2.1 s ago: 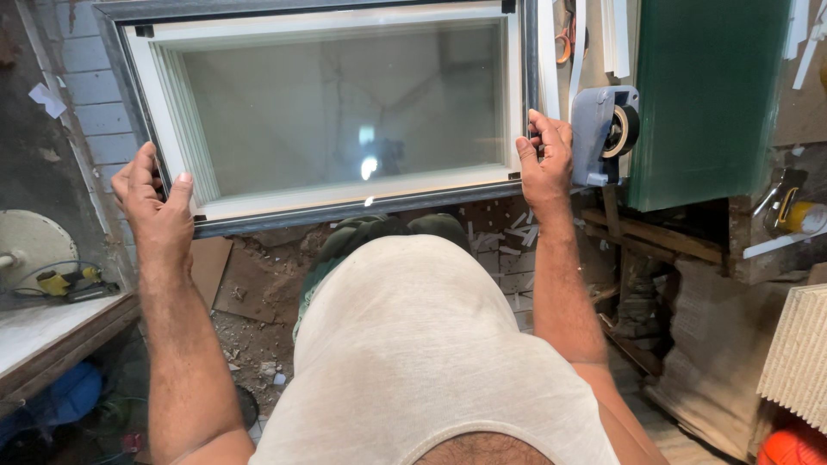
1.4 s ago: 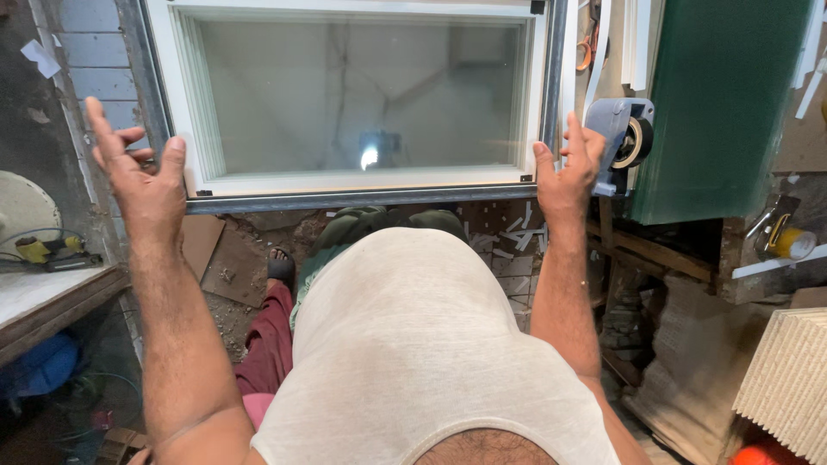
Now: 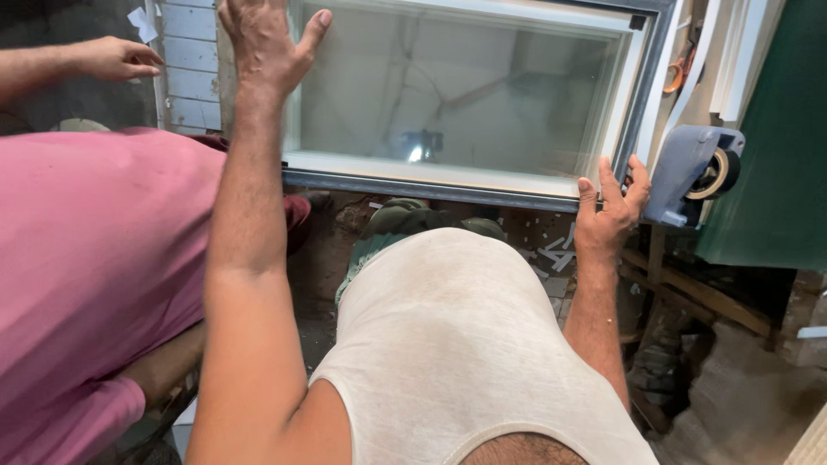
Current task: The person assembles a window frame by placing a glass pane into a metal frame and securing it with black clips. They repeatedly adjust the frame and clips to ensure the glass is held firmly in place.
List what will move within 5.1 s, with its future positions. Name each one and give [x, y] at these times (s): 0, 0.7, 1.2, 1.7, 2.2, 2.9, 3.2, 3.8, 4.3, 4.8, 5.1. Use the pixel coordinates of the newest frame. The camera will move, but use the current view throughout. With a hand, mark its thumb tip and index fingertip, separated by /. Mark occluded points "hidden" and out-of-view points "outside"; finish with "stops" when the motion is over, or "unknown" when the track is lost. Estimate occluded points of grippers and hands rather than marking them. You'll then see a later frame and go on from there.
grey rectangular metal frame: [459, 93] [440, 91] [438, 88] [437, 80] [416, 84] [457, 88] stops
long white strip: [662, 65] [662, 65] [662, 65] [662, 65] [662, 65] [736, 97] [538, 151] [454, 175] [449, 174] [456, 178] [456, 178]
right hand: [576, 179]/[602, 160] [602, 211]/[625, 209] [613, 211]/[628, 209] [623, 215]/[649, 215] [663, 216]/[682, 218] [731, 219]/[742, 226] [694, 280]/[708, 276] [610, 188]/[638, 175] [612, 192]/[636, 177] [654, 194]/[667, 201] [648, 196]/[655, 204]

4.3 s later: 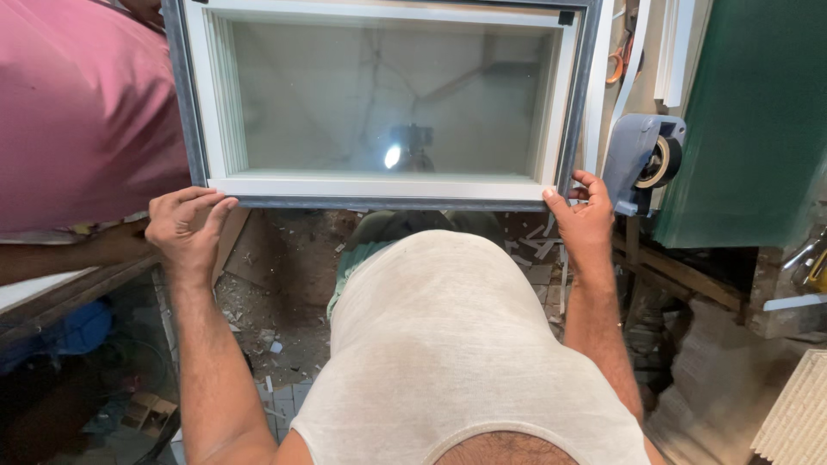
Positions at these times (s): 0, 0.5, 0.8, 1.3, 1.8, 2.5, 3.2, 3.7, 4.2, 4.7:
long white strip: [597, 84] [597, 84] [609, 87] [621, 73] [409, 67] [389, 4] [399, 12] [387, 7] stops
left hand: [234, 202]/[220, 197] [221, 186]/[209, 165] [222, 187]/[212, 164] [339, 168]/[292, 115] [248, 74]/[235, 37] outside outside [154, 36]/[193, 44] [189, 135]/[222, 146] [192, 235]/[216, 229]
right hand: [547, 194]/[571, 176] [594, 190]/[607, 196] [592, 191]/[600, 198] [579, 179]/[589, 180] [606, 64]/[625, 52] outside/[605, 17] outside/[597, 16] [598, 66]/[568, 76] [592, 157]/[581, 174] [733, 88]/[741, 95]

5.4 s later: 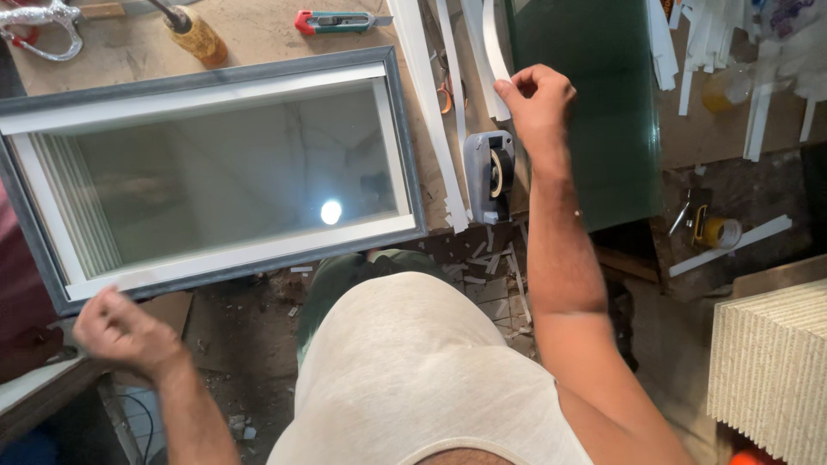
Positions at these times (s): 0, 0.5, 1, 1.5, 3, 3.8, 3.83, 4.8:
short white strip: [492, 39] [392, 121] [391, 141] stops
piece of black tape: hidden hidden hidden hidden [456, 243] [398, 225] [398, 225] [405, 227]
left hand: [113, 298]/[119, 291] [355, 160]/[349, 146] [381, 183]/[378, 145] [383, 188]/[386, 148] [372, 227]/[379, 151] [361, 226]/[365, 149] stops
right hand: [500, 84]/[509, 88] [396, 193]/[398, 184] [403, 201]/[415, 184] [493, 208]/[511, 201] [455, 239]/[452, 239] [383, 220]/[403, 210] [382, 219]/[402, 210] [484, 209]/[492, 212]

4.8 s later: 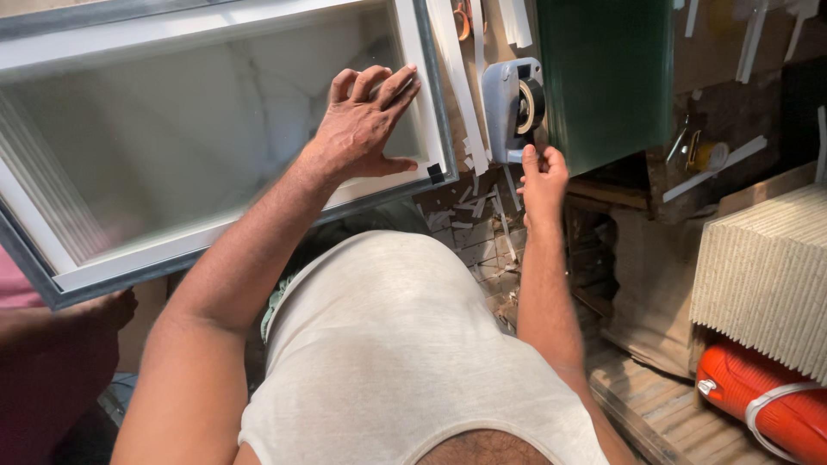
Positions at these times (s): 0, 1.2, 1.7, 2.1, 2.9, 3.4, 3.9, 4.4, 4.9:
short white strip: [516, 22] [516, 22] [516, 22] [516, 22] [516, 22] [516, 22] [516, 22] outside outside
piece of black tape: hidden [518, 175] [471, 111] [441, 27] outside outside stops
left hand: [407, 176]/[411, 85] [427, 157]/[419, 81] [462, 103]/[460, 88] [434, 13]/[428, 6] outside outside outside outside [403, 3]/outside
right hand: [532, 145]/[534, 148] [514, 171]/[515, 175] [452, 108]/[460, 84] [453, 3]/outside outside outside outside outside outside

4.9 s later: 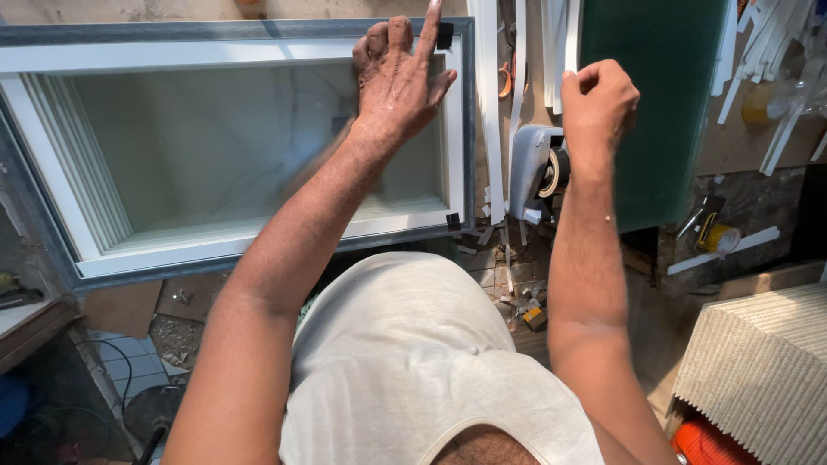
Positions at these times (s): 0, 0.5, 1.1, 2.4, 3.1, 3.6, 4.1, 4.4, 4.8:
short white strip: [572, 32] [382, 131] [239, 234] [104, 150] [110, 159] [81, 150] [72, 168] stops
piece of black tape: hidden hidden [548, 205] [362, 329] [292, 329] [244, 321] [203, 313] [162, 292] [123, 271]
left hand: [453, 75]/outside [397, 167]/[410, 141] [215, 283]/[243, 269] outside outside outside [5, 248]/outside [10, 251]/outside [15, 272]/outside
right hand: [568, 72]/[577, 80] [503, 215]/[505, 213] [554, 226]/[547, 232] [312, 331]/[323, 332] [207, 338]/[232, 337] [127, 338]/[161, 329] [61, 336]/[90, 322] [8, 322]/[28, 313] outside/[21, 268]

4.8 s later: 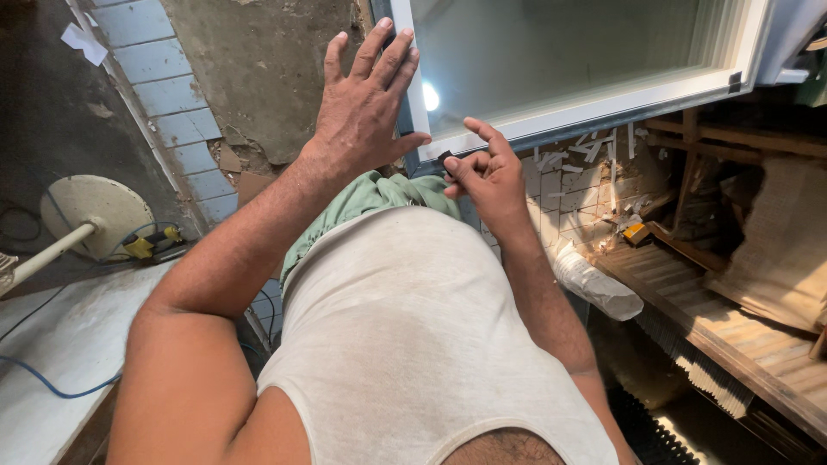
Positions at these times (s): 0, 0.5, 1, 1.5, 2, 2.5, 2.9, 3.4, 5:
piece of black tape: hidden hidden hidden hidden hidden outside outside [802, 103] outside
left hand: [424, 144]/[407, 56] [421, 143]/[407, 56] [424, 144]/[409, 57] [436, 132]/[391, 46] [516, 127]/[462, 102] [485, 196]/[460, 164] [452, 205]/[440, 176] [511, 137]/[483, 120] outside
right hand: [451, 159]/[463, 129] [434, 149]/[452, 144] [423, 155]/[455, 145] [569, 141]/[591, 142] outside outside outside [807, 96]/[813, 99] outside

